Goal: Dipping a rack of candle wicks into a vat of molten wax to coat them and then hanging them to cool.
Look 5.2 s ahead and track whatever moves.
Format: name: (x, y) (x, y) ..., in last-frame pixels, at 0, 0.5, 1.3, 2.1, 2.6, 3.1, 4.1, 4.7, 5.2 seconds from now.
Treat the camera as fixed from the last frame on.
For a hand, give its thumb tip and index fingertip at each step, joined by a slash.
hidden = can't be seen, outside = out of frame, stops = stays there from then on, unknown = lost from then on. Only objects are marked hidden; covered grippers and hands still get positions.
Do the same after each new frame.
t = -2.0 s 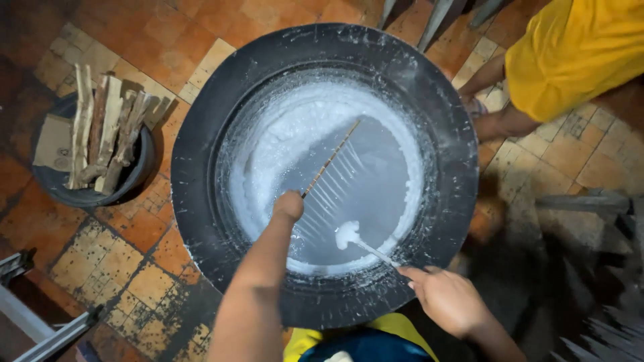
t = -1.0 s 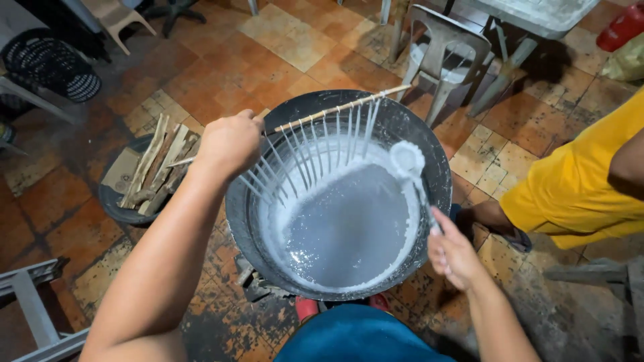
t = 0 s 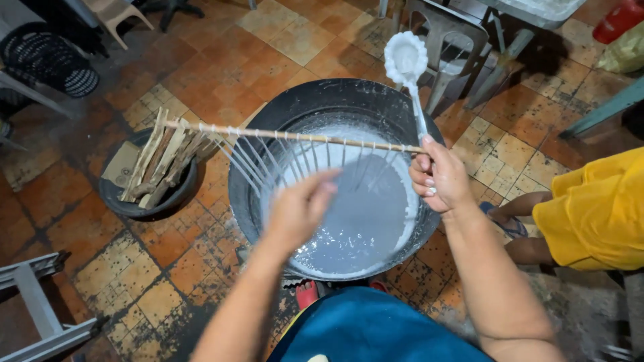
wooden stick with hanging candle wicks: (294, 137) (295, 118) (301, 109) (324, 125) (328, 130) (327, 129) (329, 132) (318, 135) (314, 123)
wax-coated metal ladle: (416, 101) (424, 98) (440, 88) (447, 77) (447, 80) (442, 84) (445, 85) (424, 115) (408, 137)
left hand: (331, 187)/(337, 165) (374, 191)/(386, 161) (362, 232)/(368, 228) (262, 133)/(260, 121) (270, 140)/(273, 132) (259, 142)/(262, 132) (278, 147)/(279, 128) (268, 149)/(272, 138) (250, 151)/(283, 133)
right hand: (425, 136)/(426, 167) (423, 134)/(417, 164) (440, 126)/(436, 159) (468, 101)/(481, 131) (468, 102)/(481, 130) (465, 103)/(480, 133) (465, 103)/(482, 132) (448, 123)/(432, 116) (433, 153)/(423, 139)

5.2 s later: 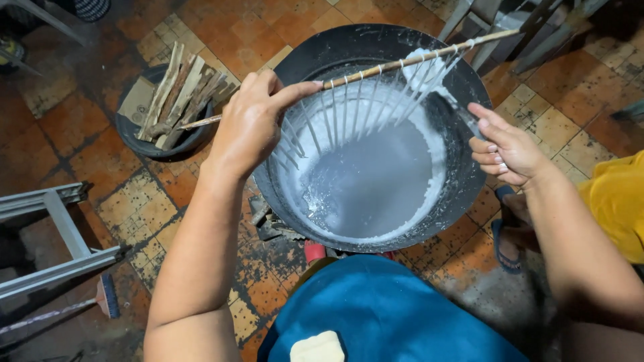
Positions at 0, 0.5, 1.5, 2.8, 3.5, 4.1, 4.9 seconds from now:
wooden stick with hanging candle wicks: (352, 77) (350, 69) (336, 51) (350, 74) (380, 116) (362, 150) (361, 97)
wax-coated metal ladle: (453, 103) (417, 161) (415, 134) (377, 195) (378, 209) (388, 205) (400, 196)
left hand: (275, 105)/(314, 87) (283, 92)/(294, 60) (279, 72)/(281, 63) (301, 91)/(301, 82) (348, 130)/(348, 127) (341, 160)/(345, 163) (334, 107)/(337, 107)
right hand: (481, 125)/(469, 107) (442, 169)/(429, 167) (441, 140)/(428, 142) (390, 201)/(393, 210) (406, 227)/(402, 226) (421, 230)/(406, 222) (437, 232)/(422, 215)

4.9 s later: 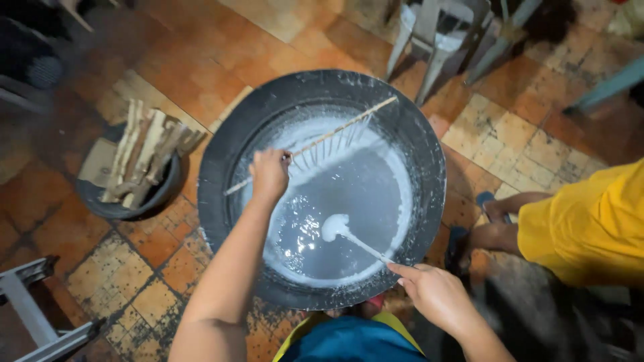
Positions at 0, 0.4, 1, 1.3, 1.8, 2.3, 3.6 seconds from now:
wooden stick with hanging candle wicks: (312, 144) (279, 66) (276, 83) (318, 146) (328, 186) (328, 178) (310, 156)
wax-coated metal ladle: (362, 244) (363, 237) (378, 241) (392, 240) (381, 237) (385, 241) outside
left hand: (286, 158)/(289, 157) (242, 90)/(242, 84) (241, 103)/(242, 96) (285, 165)/(285, 162) (307, 197)/(313, 197) (305, 186)/(312, 187) (261, 145)/(286, 143)
right hand: (404, 280)/(388, 261) (406, 277)/(391, 255) (422, 281)/(408, 257) (432, 283)/(422, 266) (419, 279)/(409, 258) (426, 287)/(414, 263) outside

